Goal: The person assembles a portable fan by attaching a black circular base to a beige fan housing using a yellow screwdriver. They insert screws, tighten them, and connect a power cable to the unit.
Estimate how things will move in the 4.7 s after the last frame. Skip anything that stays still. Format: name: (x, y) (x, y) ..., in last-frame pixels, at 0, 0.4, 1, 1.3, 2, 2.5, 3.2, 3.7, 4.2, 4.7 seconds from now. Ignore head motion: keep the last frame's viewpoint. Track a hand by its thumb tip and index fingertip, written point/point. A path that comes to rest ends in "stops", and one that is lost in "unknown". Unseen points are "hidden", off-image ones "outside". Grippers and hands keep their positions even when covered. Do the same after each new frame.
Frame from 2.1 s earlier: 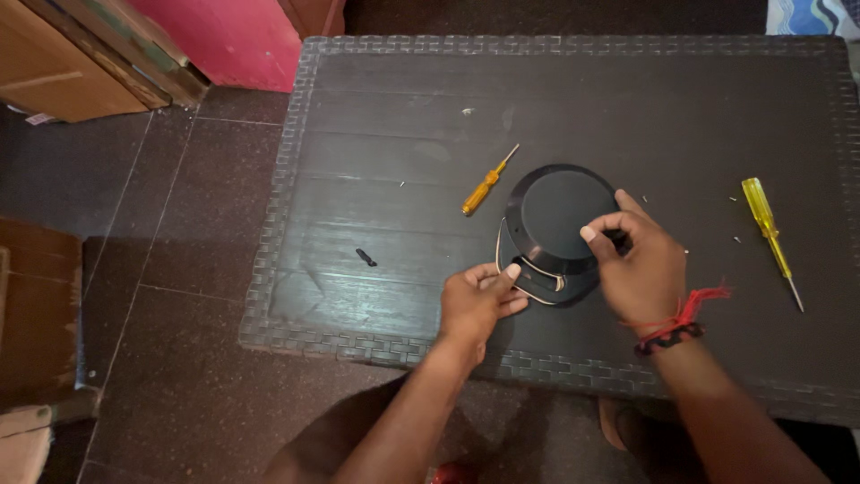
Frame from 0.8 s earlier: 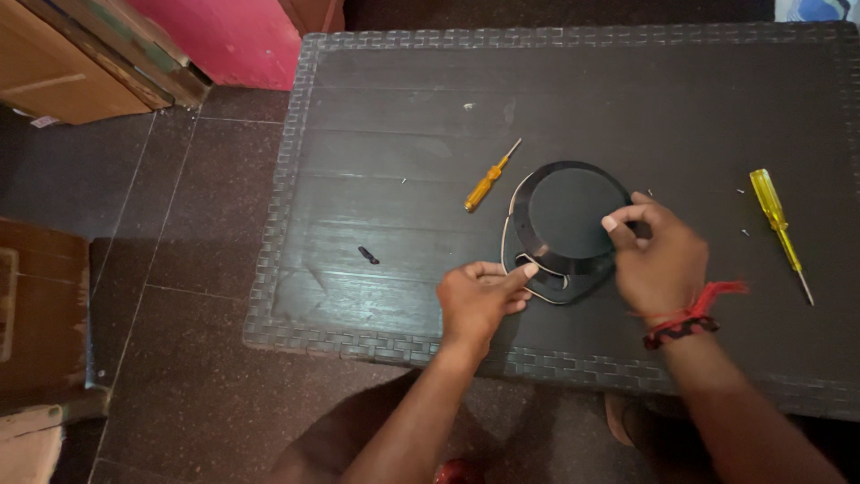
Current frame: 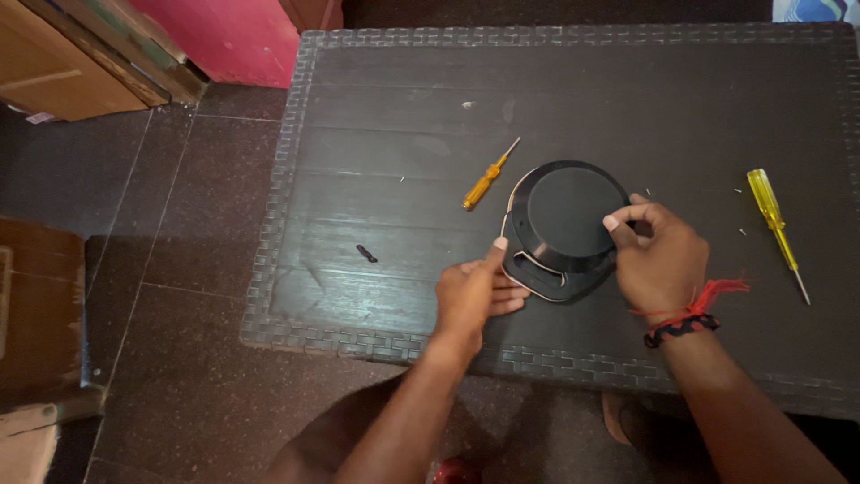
left hand: (507, 247)/(511, 271) (510, 258)/(498, 250) (504, 257)/(497, 247) (506, 257)/(501, 249) (509, 251)/(495, 247) (507, 248)/(496, 243) (507, 251)/(499, 263) (513, 256)/(506, 267) stops
right hand: (611, 222)/(615, 217) (613, 220)/(618, 217) (614, 220)/(618, 216) (617, 216)/(621, 214) (615, 215)/(619, 212) (614, 216)/(618, 214) (585, 224)/(582, 222) (525, 264)/(525, 257) (529, 267)/(524, 260) (532, 267)/(532, 264)

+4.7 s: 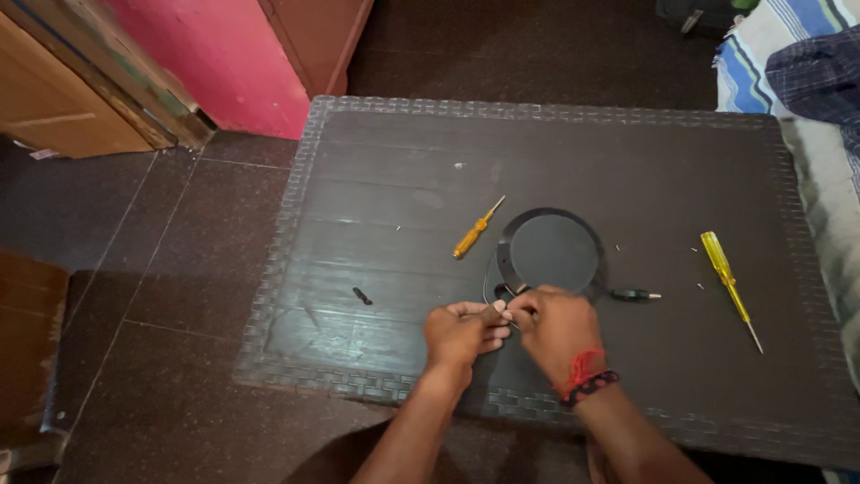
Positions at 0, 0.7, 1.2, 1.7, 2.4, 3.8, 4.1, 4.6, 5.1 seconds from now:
small orange screwdriver: (478, 227) (478, 227) (478, 227) (478, 227) (541, 280) (531, 286) stops
right hand: (515, 312)/(515, 309) (521, 313)/(516, 308) (605, 274)/(608, 267) (498, 262)/(485, 237) (540, 272)/(551, 243) (541, 286)/(538, 250) (544, 285)/(540, 246) (539, 288)/(531, 255) (539, 289)/(532, 256)

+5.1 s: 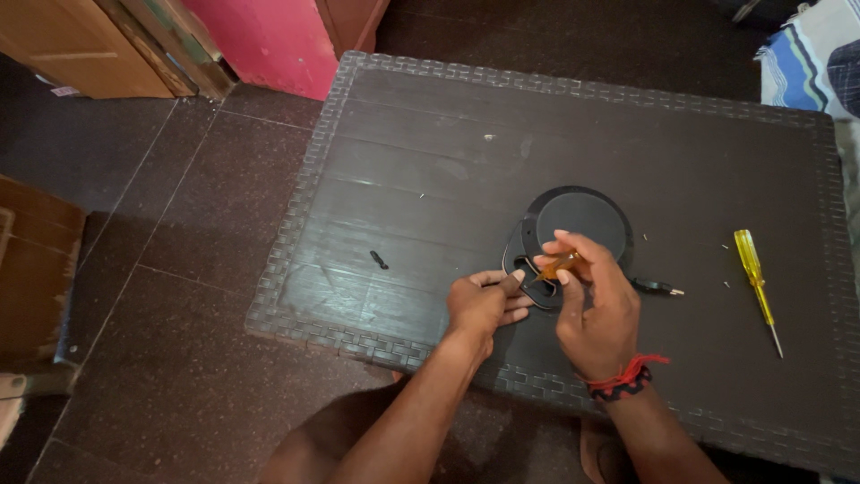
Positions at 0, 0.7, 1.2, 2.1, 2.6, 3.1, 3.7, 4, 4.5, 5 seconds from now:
right hand: (564, 269)/(561, 234) (555, 269)/(546, 235) (549, 244)/(546, 221) (538, 258)/(538, 225) (541, 265)/(533, 230) (538, 263)/(543, 220) (545, 262)/(535, 224) (529, 259)/(543, 220) (532, 257)/(549, 226) (532, 264)/(539, 245)

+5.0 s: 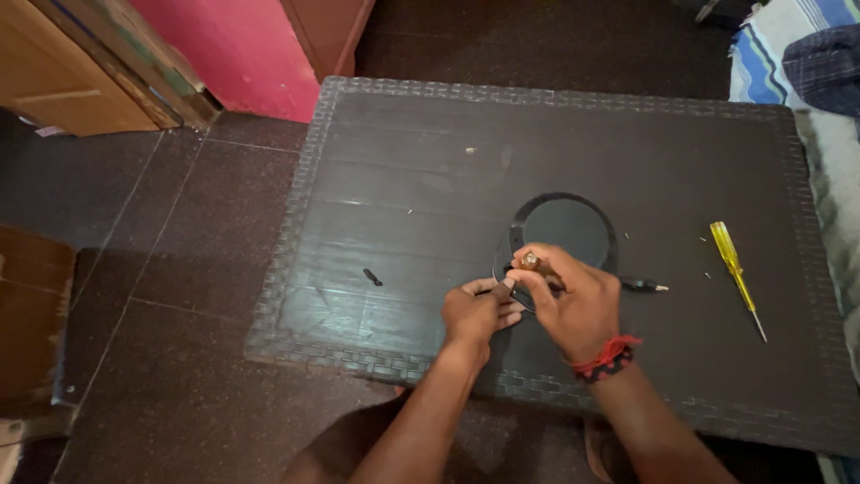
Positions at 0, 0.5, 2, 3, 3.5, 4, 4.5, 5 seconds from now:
black round portable fan body: (559, 249) (562, 256) (539, 299) (576, 314) (588, 303) (595, 311) (579, 318) (570, 323)
small orange screwdriver: (528, 266) (537, 265) (629, 286) (729, 276) (718, 273) (692, 256) (636, 256) (618, 261)
tiny silver screw: (707, 276) (707, 276) (707, 276) hidden hidden (636, 245) (590, 250) (574, 260)
left hand: (509, 278)/(508, 283) (506, 277)/(504, 282) (525, 257)/(518, 254) (565, 263)/(564, 256) (577, 262)/(574, 243) (602, 282)/(590, 250) (586, 286)/(577, 257) (582, 299)/(578, 262)
right hand: (518, 267)/(522, 249) (516, 258)/(542, 258) (577, 292)/(578, 265) (704, 277)/(702, 274) (685, 277)/(704, 279) (647, 254)/(640, 249) (599, 255)/(592, 248) (582, 267)/(578, 263)

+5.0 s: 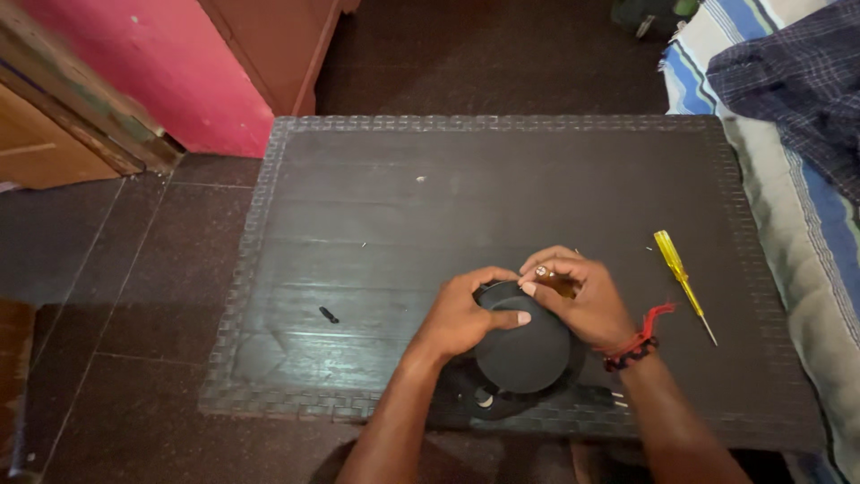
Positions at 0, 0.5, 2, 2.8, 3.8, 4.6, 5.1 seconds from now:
black round portable fan body: (519, 347) (516, 346) (505, 318) (504, 337) (502, 333) (501, 337) (501, 341)
small orange screwdriver: (556, 281) (553, 277) (577, 301) stops
large yellow screwdriver: (684, 282) (684, 282) (647, 251) (502, 241) (480, 250) (459, 265) (465, 266)
left hand: (527, 322)/(522, 284) (520, 319)/(516, 285) (488, 288)/(484, 266) (490, 308)/(484, 282) stops
right hand: (527, 288)/(524, 285) (530, 287)/(522, 277) (636, 255)/(665, 225) (515, 236)/(525, 187) (491, 249)/(510, 203) (485, 253)/(467, 234) (480, 260)/(461, 228)

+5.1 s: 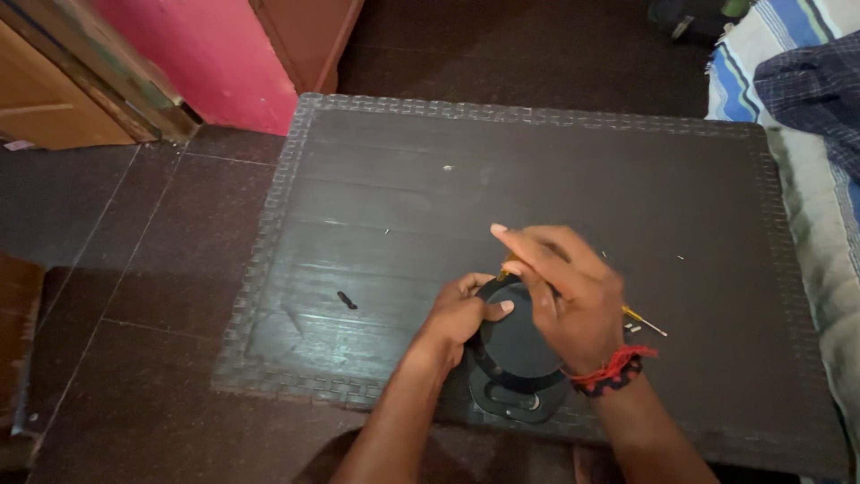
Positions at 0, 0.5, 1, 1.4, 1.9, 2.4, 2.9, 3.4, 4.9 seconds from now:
black round portable fan body: (521, 343) (523, 341) (525, 344) (524, 342) (525, 343) (525, 339) (511, 327) (519, 308) (549, 317)
small orange screwdriver: (629, 313) (629, 313) (629, 313) (629, 313) (629, 313) (629, 313) (629, 313) (659, 289) (650, 307)
large yellow screwdriver: (509, 266) (526, 254) (530, 256) (537, 257) (541, 250) (572, 257) (632, 290) (679, 270) (554, 280)
left hand: (511, 303)/(507, 285) (510, 301)/(506, 285) (513, 301)/(507, 285) (511, 301)/(506, 283) (514, 299)/(509, 285) (509, 298)/(503, 285) (491, 282)/(491, 264) (494, 287)/(490, 258) (545, 309)/(529, 264)
right hand: (519, 260)/(504, 225) (508, 244)/(537, 220) (517, 252)/(530, 234) (521, 241)/(538, 203) (531, 244)/(540, 227) (594, 226)/(596, 235) (600, 309)/(617, 305) (652, 279)/(670, 271) (541, 262)/(575, 223)

